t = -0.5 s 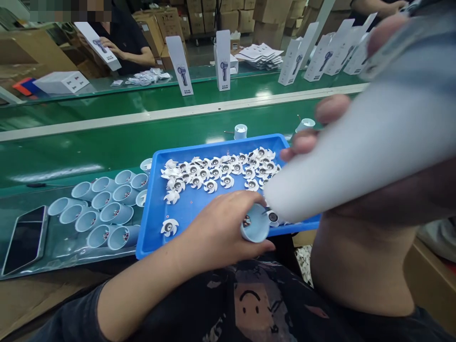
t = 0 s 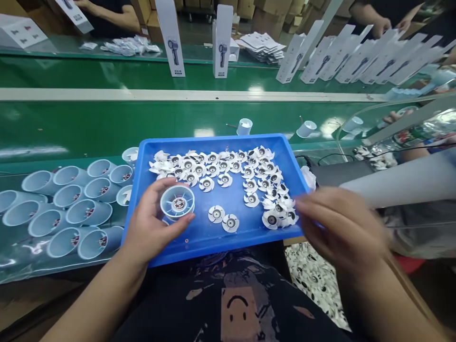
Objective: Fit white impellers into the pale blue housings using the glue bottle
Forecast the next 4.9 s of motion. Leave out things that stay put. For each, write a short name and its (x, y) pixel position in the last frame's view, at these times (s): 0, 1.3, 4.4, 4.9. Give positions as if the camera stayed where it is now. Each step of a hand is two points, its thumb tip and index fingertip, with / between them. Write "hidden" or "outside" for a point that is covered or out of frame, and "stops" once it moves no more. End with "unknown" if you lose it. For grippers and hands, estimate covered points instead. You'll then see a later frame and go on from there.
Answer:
white glue bottle with green cap: (406, 184) (406, 184) (437, 176) (417, 187)
pale blue housing: (177, 203) (213, 223) (226, 134) (226, 134)
pale blue housing: (101, 169) (101, 169) (271, 249) (239, 222)
left hand: (193, 212)/(176, 183) (227, 227)/(225, 205) (309, 275)/(287, 239) (253, 243)/(241, 191)
right hand: (282, 206)/(276, 196) (230, 223)/(221, 216) unknown

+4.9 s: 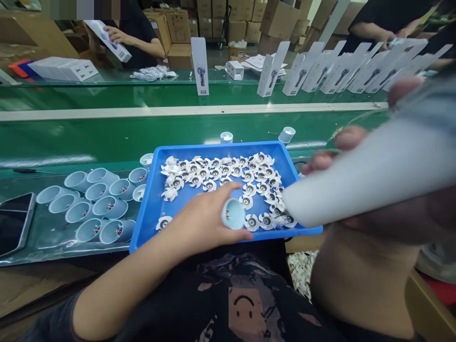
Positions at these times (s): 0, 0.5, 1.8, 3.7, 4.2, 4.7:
white glue bottle with green cap: (379, 179) (382, 189) (382, 189) hidden hidden (383, 167)
pale blue housing: (233, 214) (188, 194) (203, 210) (204, 143) stops
pale blue housing: (139, 176) (139, 176) (139, 176) (136, 179) (148, 186) (174, 201)
left hand: (245, 235)/(237, 189) (195, 200)/(182, 182) (197, 221)/(189, 198) (136, 169)/(134, 166) unknown

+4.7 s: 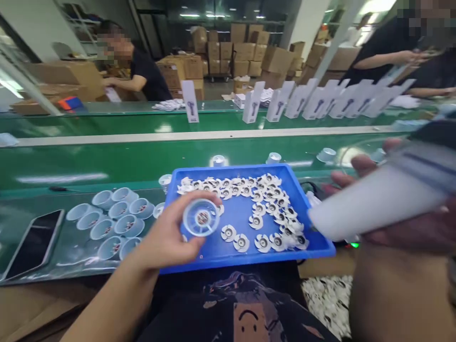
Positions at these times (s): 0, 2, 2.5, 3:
white glue bottle with green cap: (388, 190) (411, 184) stops
pale blue housing: (201, 219) hidden hidden (211, 235)
white impeller: hidden (248, 216) (235, 224) (215, 235)
right hand: (322, 234)/(323, 204) (251, 222)/(250, 217) (244, 220)/(245, 214) (216, 248)/(209, 227)

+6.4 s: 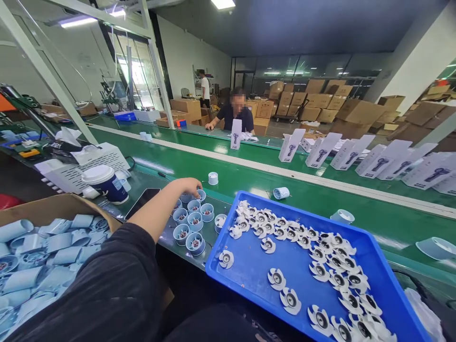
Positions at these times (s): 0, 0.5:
pale blue housing: (199, 195) (204, 181)
left hand: (201, 196)/(200, 193) (211, 184)/(205, 176)

